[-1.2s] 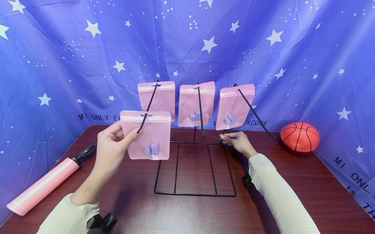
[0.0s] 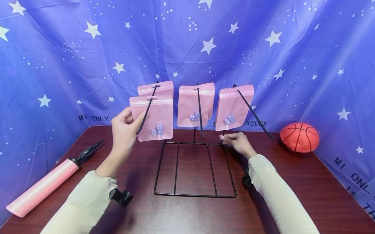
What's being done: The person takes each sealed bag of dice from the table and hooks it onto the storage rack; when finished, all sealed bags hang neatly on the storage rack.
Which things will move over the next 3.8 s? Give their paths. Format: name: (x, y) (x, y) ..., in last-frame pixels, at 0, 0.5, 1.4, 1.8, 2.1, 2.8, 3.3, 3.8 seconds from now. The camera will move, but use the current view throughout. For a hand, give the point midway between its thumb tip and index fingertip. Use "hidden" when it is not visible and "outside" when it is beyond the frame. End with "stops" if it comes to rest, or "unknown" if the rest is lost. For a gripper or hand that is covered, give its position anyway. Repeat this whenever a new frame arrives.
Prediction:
pink sealed bag of dice: (153, 118) (155, 110) (156, 103) stops
left hand: (148, 111) (150, 104) (149, 98) (148, 97) (149, 97) (148, 108) (144, 112) (144, 114)

